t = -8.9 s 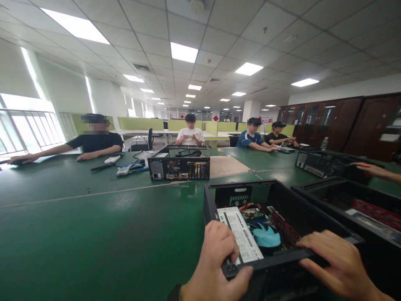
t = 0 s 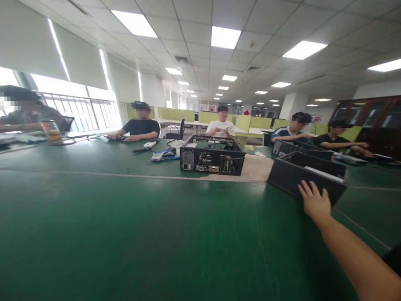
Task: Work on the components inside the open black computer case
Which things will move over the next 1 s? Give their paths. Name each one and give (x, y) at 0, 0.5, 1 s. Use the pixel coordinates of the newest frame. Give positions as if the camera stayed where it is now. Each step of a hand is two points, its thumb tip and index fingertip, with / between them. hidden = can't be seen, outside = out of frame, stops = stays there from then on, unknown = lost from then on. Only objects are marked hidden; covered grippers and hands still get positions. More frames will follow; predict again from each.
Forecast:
open black computer case with blue fan and silver power supply: (306, 174) (343, 182) (343, 182)
right hand: (301, 197)/(293, 186) (329, 238)/(330, 219) unknown

